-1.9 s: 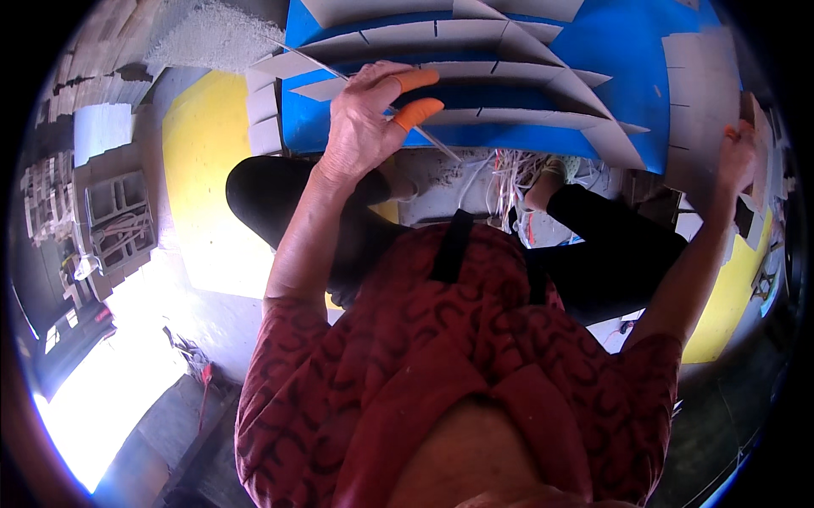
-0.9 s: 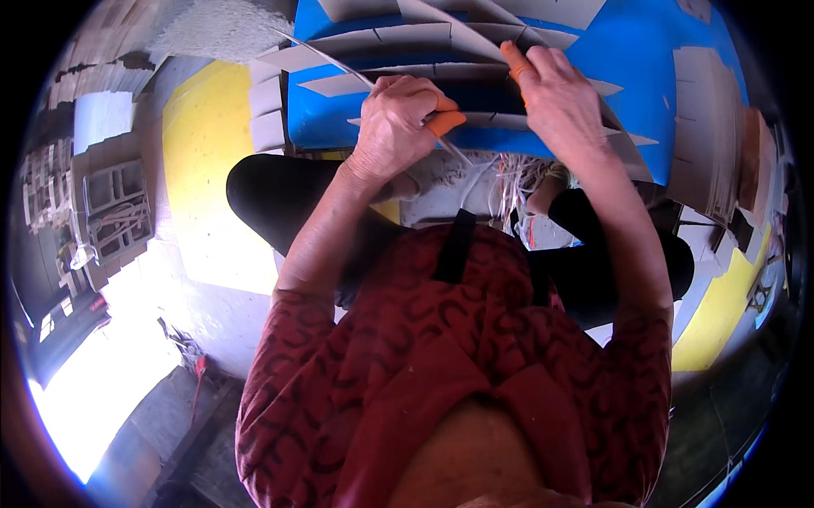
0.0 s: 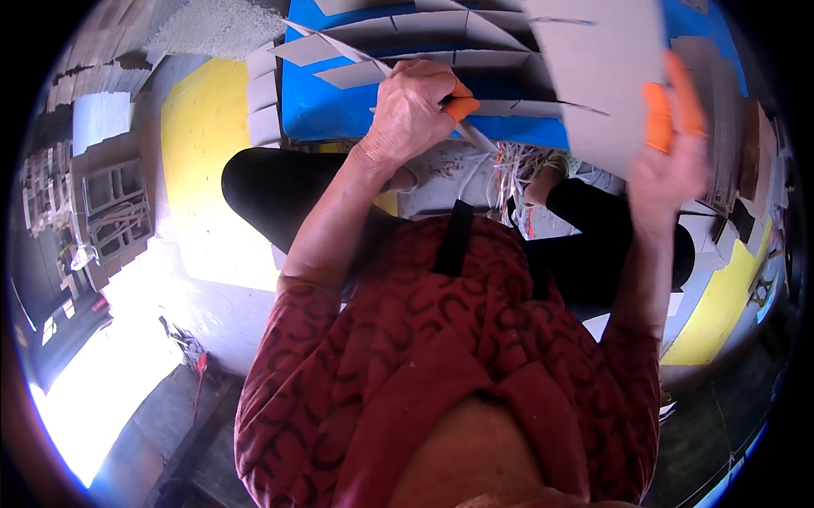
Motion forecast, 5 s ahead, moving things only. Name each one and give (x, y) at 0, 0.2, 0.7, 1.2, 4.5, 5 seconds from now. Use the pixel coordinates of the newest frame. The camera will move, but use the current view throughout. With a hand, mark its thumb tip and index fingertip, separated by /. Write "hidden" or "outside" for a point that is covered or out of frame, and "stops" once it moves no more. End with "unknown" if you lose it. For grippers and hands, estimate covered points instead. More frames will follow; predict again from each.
three-slot cardboard strip: (604, 70) (514, 64) (450, 56) (457, 66) stops
left hand: (463, 102)/(463, 95) (461, 105)/(460, 99) (463, 110)/(459, 100) (381, 268)/(399, 137) unknown
right hand: (671, 123)/(690, 79) (565, 92)/(559, 58) (495, 99)/(473, 57) unknown

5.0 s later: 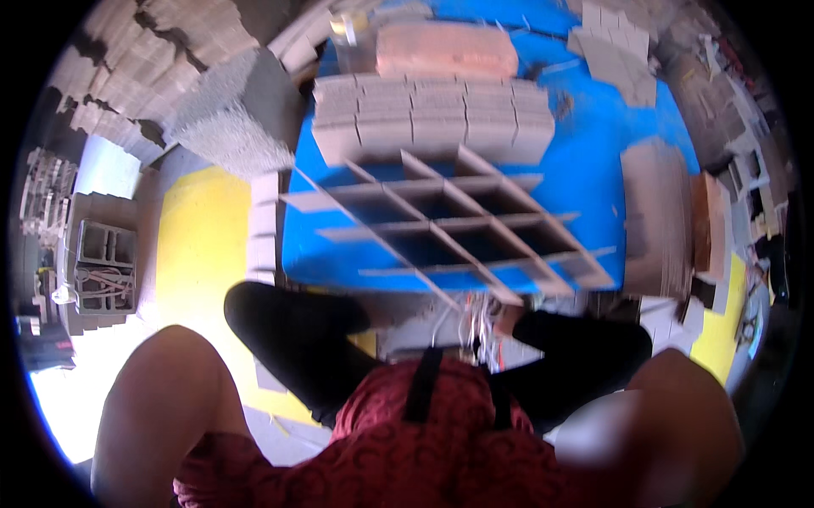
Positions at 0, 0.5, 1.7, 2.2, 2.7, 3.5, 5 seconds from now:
cardboard divider grid: (439, 225) (439, 225) (437, 209) (233, 250) (262, 244) (248, 227) (248, 227)
three-slot cardboard strip: hidden hidden (646, 210) (676, 199) (616, 137) (426, 92) (402, 181)
long slotted cardboard strip: hidden hidden hidden hidden hidden (450, 175) (521, 221)

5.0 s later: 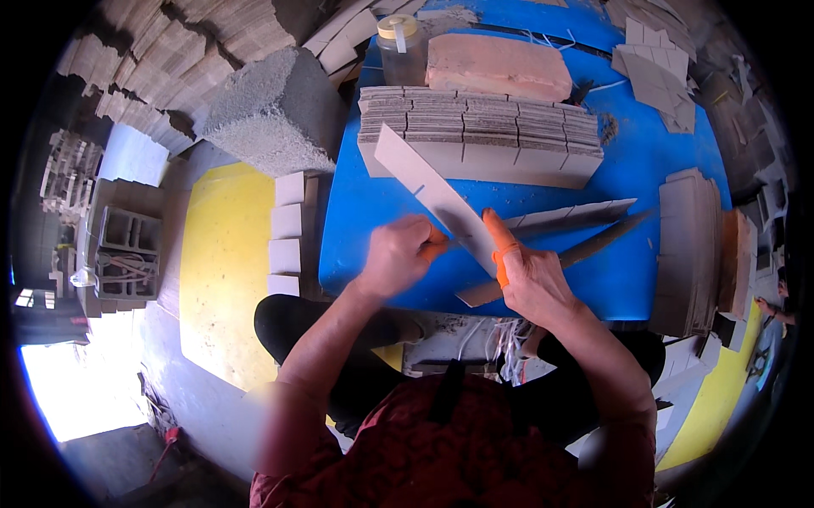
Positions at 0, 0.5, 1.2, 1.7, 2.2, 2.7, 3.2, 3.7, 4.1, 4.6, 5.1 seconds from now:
three-slot cardboard strip: (455, 213) (470, 209) (466, 213) (456, 245) (428, 264) (383, 258) (383, 258) (383, 258) (383, 258) (374, 255) (367, 262)
long slotted cardboard strip: (566, 258) (569, 266) (570, 267) (568, 275) (542, 280) (490, 283) (497, 285) (501, 282) (490, 298) stops
long slotted cardboard strip: (541, 222) (546, 233) (539, 236) (537, 246) (510, 244) (469, 234) (477, 248) (475, 251) (471, 247) (464, 259) (464, 259)
long slotted cardboard strip: hidden hidden (508, 180) (507, 214) (459, 208) (432, 199) (432, 199) (432, 199) (432, 199) (421, 205) (426, 218)
three-slot cardboard strip: hidden hidden hidden hidden (685, 249) (676, 250) (639, 220) (612, 209) (578, 223) (563, 218) (557, 237)
left hand: (440, 245)/(436, 241) (437, 219)/(436, 205) (410, 199)/(400, 189) (410, 232)/(401, 224) (342, 221)/(346, 209) (479, 294)/(480, 247) (493, 286)/(494, 278) (501, 286)/(502, 270) (506, 275)/(505, 247) (460, 220)/(462, 202) (461, 231)/(463, 219)
right hand: (504, 265)/(497, 211) (511, 265)/(508, 225) (514, 272)/(509, 228) (508, 284)/(492, 243) (530, 297)/(528, 260) (693, 260)/(701, 253) (644, 258)/(653, 223) (613, 252)/(623, 214) (579, 254)/(584, 215) (571, 254)/(568, 213) (559, 264)/(557, 227)

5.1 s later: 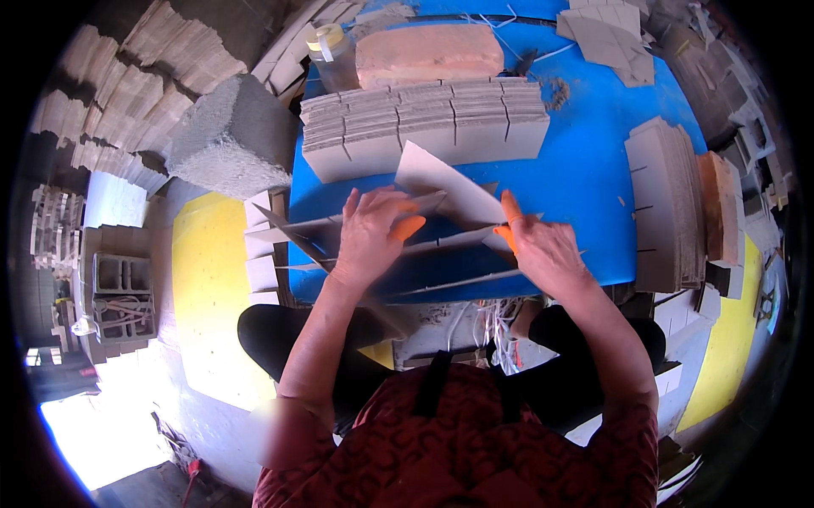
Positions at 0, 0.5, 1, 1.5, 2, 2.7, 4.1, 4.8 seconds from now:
three-slot cardboard strip: (328, 263) (328, 263) (332, 270) (338, 268) (339, 268) (352, 267) (350, 270) hidden
three-slot cardboard strip: (483, 207) (481, 231) (481, 231) (481, 231) (481, 231) (481, 231) (495, 215) hidden
three-slot cardboard strip: hidden (648, 207) (677, 157) (451, 209) (443, 237) (443, 237) (443, 237) hidden
three-slot cardboard strip: hidden hidden hidden hidden (644, 210) (556, 175) (404, 254) hidden
cardboard divider grid: hidden hidden hidden hidden hidden hidden (411, 254) (232, 204)
left hand: (412, 220)/(412, 209) (408, 232)/(409, 212) (412, 297)/(410, 286) (422, 295)/(422, 286) (423, 299)/(423, 284) (429, 297)/(429, 287) (426, 325)/(443, 280) (206, 275)/(196, 261)
right hand: (519, 238)/(510, 201) (547, 217)/(549, 180) (698, 224)/(704, 198) (528, 257)/(517, 215) (509, 248)/(488, 216) (620, 270)/(619, 226) (499, 225)/(498, 198) (669, 224)/(683, 199)

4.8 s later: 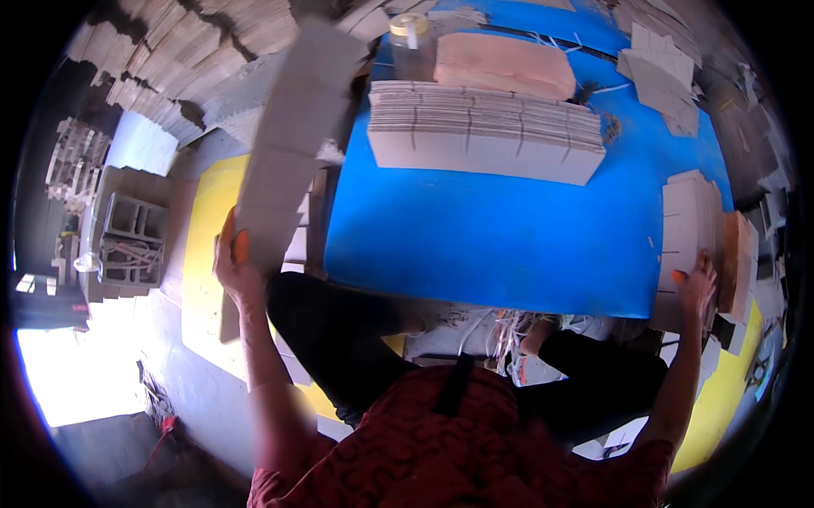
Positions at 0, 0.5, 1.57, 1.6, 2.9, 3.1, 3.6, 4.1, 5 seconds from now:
cardboard divider grid: (286, 165) (302, 248) (300, 230) stops
three-slot cardboard strip: (678, 251) (697, 238) (499, 138) (497, 138) (485, 174) (483, 178) (470, 186) (487, 199) (467, 230)
long slotted cardboard strip: hidden hidden (552, 196) (557, 202) (555, 248) (564, 253) (564, 259) (573, 271) (575, 273)
long slotted cardboard strip: hidden hidden hidden hidden hidden (491, 157) (529, 202) (549, 226) (548, 235)
long slotted cardboard strip: hidden hidden hidden hidden hidden hidden hidden (496, 155) (510, 199)
left hand: (243, 232)/(234, 215) (282, 279)/(282, 275) (460, 211)/(457, 203) (464, 215)/(462, 207) (448, 193)/(449, 177) (398, 140)/(405, 126) (445, 209)/(442, 201) (409, 138)/(413, 125) (419, 212)/(416, 199)
right hand: (690, 274)/(707, 252) (714, 269)/(717, 258) (524, 204)/(545, 148) (520, 203)/(542, 148) (507, 215)/(521, 168) (511, 223)/(519, 172) (506, 239)/(505, 182) (517, 248)/(519, 209) (502, 264)/(503, 216)

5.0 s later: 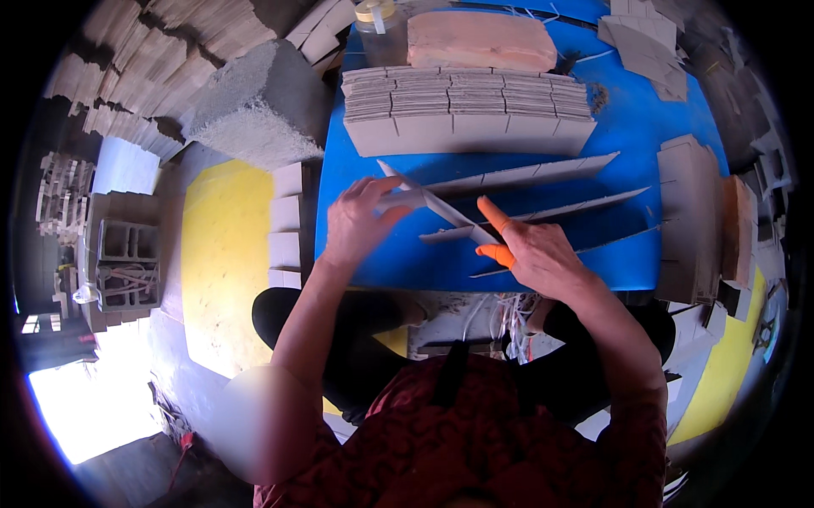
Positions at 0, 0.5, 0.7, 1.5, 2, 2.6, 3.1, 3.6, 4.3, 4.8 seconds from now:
three-slot cardboard strip: (455, 217) (370, 245) (365, 239) stops
long slotted cardboard strip: (572, 251) (493, 261) (493, 261) (514, 260) (517, 261) (511, 275) stops
long slotted cardboard strip: (541, 215) (466, 214) (466, 214) (466, 220) (463, 225) (458, 222) (457, 219) (462, 233) stops
long slotted cardboard strip: (496, 180) (424, 180) (428, 182) (428, 182) (428, 182) (428, 182) (428, 182) (424, 196) stops
three-slot cardboard strip: hidden (669, 213) (674, 213) (674, 215) (626, 178) (559, 178) (542, 183) (529, 205) (552, 236) (552, 236)
three-slot cardboard strip: hidden hidden hidden hidden (672, 229) (672, 229) (672, 229) (672, 229) (634, 235) (651, 206)
left hand: (403, 204)/(398, 191) (364, 232)/(352, 196) (480, 277)/(488, 233) (498, 261)/(498, 254) (500, 261)/(499, 255) (504, 250)/(503, 219) (479, 218)/(479, 198) (451, 208)/(455, 196) (445, 240)/(446, 218) (449, 275)/(447, 246)
right hand: (495, 249)/(491, 200) (672, 202)/(685, 186) (696, 228)/(704, 215) (690, 224)/(695, 216) (651, 230)/(658, 187) (597, 227)/(600, 181) (580, 224)/(579, 180) (573, 243)/(559, 203) (607, 300)/(631, 248) (662, 241)/(665, 231)

